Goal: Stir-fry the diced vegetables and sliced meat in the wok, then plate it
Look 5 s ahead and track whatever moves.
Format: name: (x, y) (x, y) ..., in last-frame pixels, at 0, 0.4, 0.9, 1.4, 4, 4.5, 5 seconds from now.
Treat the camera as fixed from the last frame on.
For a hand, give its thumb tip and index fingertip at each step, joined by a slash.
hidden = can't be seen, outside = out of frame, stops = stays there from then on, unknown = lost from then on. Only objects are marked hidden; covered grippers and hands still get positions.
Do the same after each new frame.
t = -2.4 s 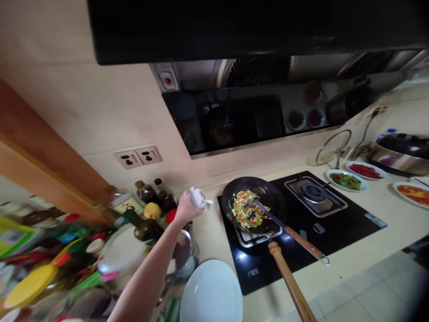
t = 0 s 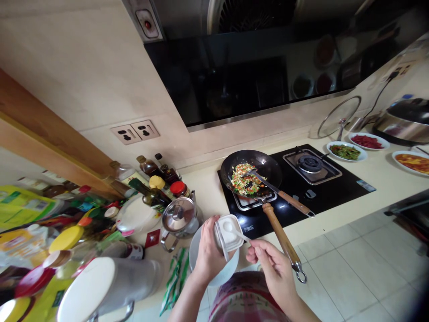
small white lidded salt container: (229, 233) (229, 233) (228, 232) (229, 227) (195, 177) stops
metal spatula with wooden handle: (277, 191) (277, 191) (277, 191) (277, 191) (286, 185) (282, 164) (260, 185)
left hand: (232, 242)/(217, 218) (232, 242)/(217, 219) (231, 240)/(217, 217) (230, 236)/(219, 213) (289, 253)/(288, 241) (279, 271)/(274, 248) (283, 275)/(275, 254)
right hand: (257, 248)/(249, 246) (257, 248)/(249, 246) (259, 245)/(252, 244) (261, 240)/(255, 238) (304, 197)/(302, 199) (288, 157)/(286, 158) (268, 186)/(261, 185)

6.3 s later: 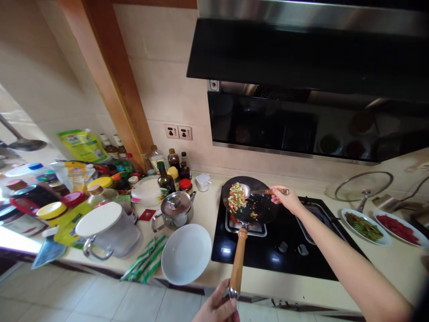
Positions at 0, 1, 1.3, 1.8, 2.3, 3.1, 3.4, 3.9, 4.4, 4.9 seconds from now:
metal spatula with wooden handle: (261, 192) (258, 203) (272, 213) (272, 203) (266, 195) (263, 223) (283, 199) (256, 207) (260, 203) (278, 223)
right hand: (276, 188)/(272, 188) (275, 215)/(267, 218) (290, 233)/(285, 235) (277, 187)/(277, 191) (282, 187)/(281, 189) (278, 233)/(270, 236) (290, 190)/(289, 191) (266, 215)/(258, 213) (268, 211)/(261, 211) (297, 243)/(286, 245)

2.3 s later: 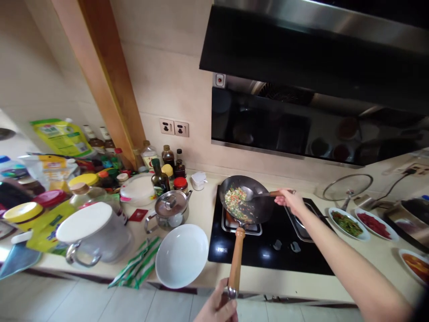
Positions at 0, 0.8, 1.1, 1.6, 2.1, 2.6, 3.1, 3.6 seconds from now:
metal spatula with wooden handle: (265, 195) (271, 223) (283, 200) (260, 207) (266, 204) (283, 222) (276, 197) (277, 210)
right hand: (280, 187)/(279, 189) (280, 233)/(272, 236) (288, 191)/(287, 192) (266, 215)/(258, 213) (269, 211)/(262, 211) (298, 242)/(288, 245) (284, 192)/(282, 193) (281, 207)/(282, 206)

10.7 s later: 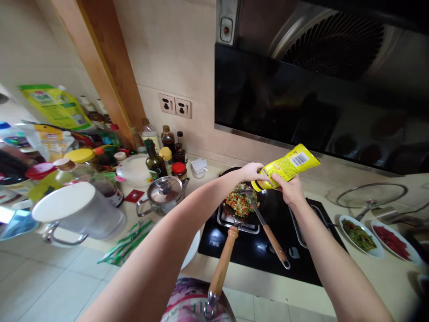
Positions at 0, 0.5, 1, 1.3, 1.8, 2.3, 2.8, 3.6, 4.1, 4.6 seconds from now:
yellow squeeze sauce bottle: (287, 168) (284, 168) (283, 169) (282, 168) (280, 168) (279, 168) (278, 167) (273, 164) stops
left hand: (269, 180)/(267, 174) (266, 181)/(266, 174) (265, 181)/(265, 174) (265, 181)/(264, 174) (264, 181)/(263, 175) (263, 181)/(263, 175) (263, 179)/(261, 173) stops
right hand: (272, 175)/(280, 168) (270, 176)/(278, 168) (269, 176)/(278, 168) (268, 176)/(277, 168) (266, 177)/(275, 168) (265, 176)/(275, 168) (264, 176)/(271, 167) (261, 174)/(267, 165) stops

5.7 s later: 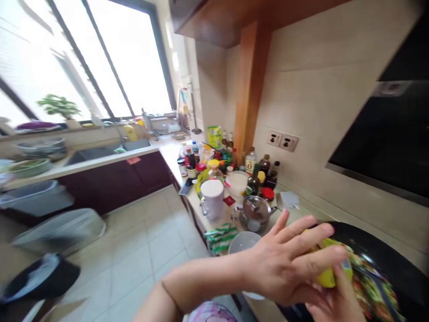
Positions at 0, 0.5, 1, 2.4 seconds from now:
yellow squeeze sauce bottle: (333, 264) (159, 201) (191, 177) hidden
left hand: (334, 308)/(339, 258) (163, 195)/(168, 190) (196, 173)/(198, 172) unknown
right hand: (331, 260)/(314, 246) (184, 227)/(175, 244) (220, 203)/(225, 205) (220, 202)/(225, 200)

